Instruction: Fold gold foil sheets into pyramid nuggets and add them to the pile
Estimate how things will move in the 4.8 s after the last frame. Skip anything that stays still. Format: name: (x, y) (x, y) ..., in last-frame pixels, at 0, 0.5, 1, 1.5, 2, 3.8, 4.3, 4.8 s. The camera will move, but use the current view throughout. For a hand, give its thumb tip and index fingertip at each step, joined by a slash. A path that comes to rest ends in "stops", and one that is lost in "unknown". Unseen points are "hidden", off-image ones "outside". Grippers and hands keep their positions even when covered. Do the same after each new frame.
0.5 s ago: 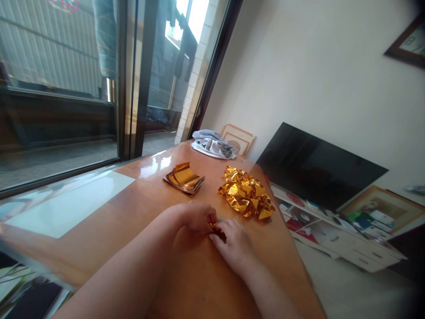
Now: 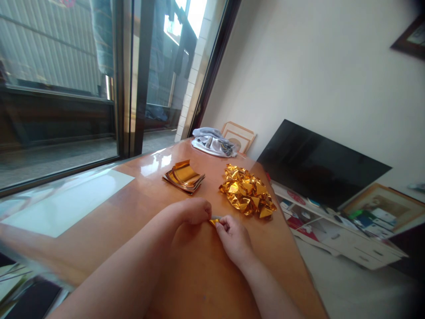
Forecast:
folded gold foil sheet: (215, 222) (217, 222) (224, 225) (224, 225) (224, 225) (227, 226) stops
right hand: (219, 224)/(220, 229) (221, 225)/(222, 224) (223, 239)/(217, 226) (220, 240)/(218, 229) (218, 242)/(217, 227) (217, 243)/(219, 227) (215, 239)/(213, 229) (224, 250)/(220, 240)

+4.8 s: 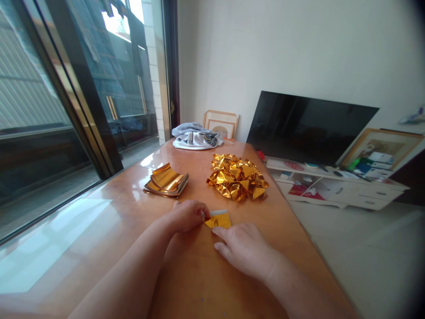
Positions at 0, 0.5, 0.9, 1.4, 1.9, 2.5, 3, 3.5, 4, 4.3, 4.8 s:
left hand: (202, 220)/(208, 219) (207, 223)/(208, 219) (200, 221)/(208, 219) (197, 216)/(203, 216) (208, 222)/(213, 224) (214, 229)/(212, 225) (216, 222)/(212, 225) (213, 226)/(212, 224) stops
right hand: (217, 245)/(214, 236) (218, 246)/(218, 240) (217, 246)/(219, 243) (218, 247)/(220, 244) (217, 247)/(217, 242) (233, 218)/(233, 220) (229, 227)/(225, 221) (229, 222)/(224, 221) (227, 220)/(224, 220) (225, 218)/(223, 217) (220, 216)/(227, 214)

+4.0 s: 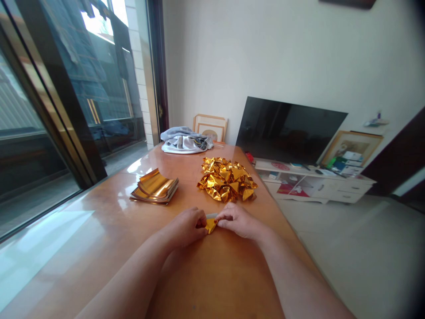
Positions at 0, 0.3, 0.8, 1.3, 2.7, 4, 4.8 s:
right hand: (219, 224)/(216, 224) (217, 222)/(215, 221) (212, 220)/(218, 218) (212, 221)/(219, 216) (219, 218)/(221, 219) (210, 228)/(219, 217) (217, 220)/(223, 214)

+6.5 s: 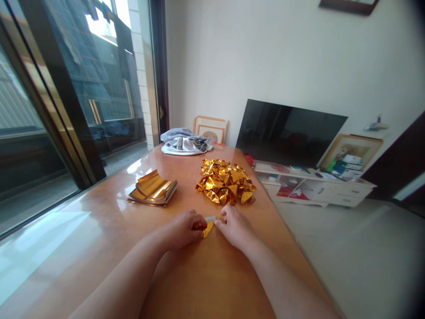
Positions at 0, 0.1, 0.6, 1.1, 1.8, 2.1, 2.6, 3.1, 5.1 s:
left hand: (201, 234)/(205, 233) (201, 232)/(206, 232) (199, 227)/(200, 218) (199, 227)/(197, 222) (200, 226)/(195, 227) (198, 227)/(195, 224) (198, 229)/(198, 226) (206, 226)/(206, 225) unknown
right hand: (217, 222)/(222, 217) (218, 220)/(221, 215) (213, 223)/(209, 212) (215, 224)/(214, 224) (213, 223)/(214, 227) (213, 223)/(213, 224) (213, 224)/(210, 222) (209, 224)/(210, 228) unknown

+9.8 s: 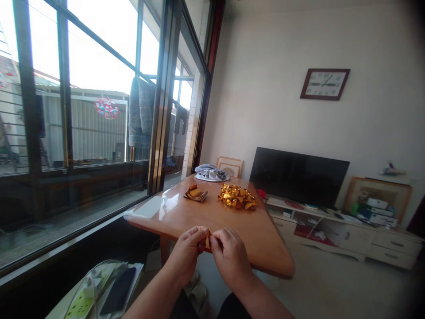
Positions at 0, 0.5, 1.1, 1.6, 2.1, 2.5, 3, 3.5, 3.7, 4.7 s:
folded gold foil sheet: (207, 241) (214, 246) (212, 248) (209, 244) (210, 249) (210, 249) (208, 259) (208, 248) (208, 245) (211, 241)
left hand: (208, 229)/(204, 240) (211, 231)/(211, 235) (211, 232)/(209, 238) (205, 228)/(203, 234) (208, 236)/(205, 229) (211, 240)/(209, 247) (216, 248)/(211, 257) (213, 240)/(210, 248) (212, 238)/(209, 244) (212, 239)/(212, 244)
right hand: (215, 238)/(213, 244) (216, 234)/(214, 240) (214, 236)/(213, 244) (214, 237)/(213, 245) (216, 243)/(217, 250) (219, 239)/(221, 245) (217, 246)/(218, 251) (225, 229)/(224, 237) (220, 233)/(219, 239) (217, 235)/(216, 239)

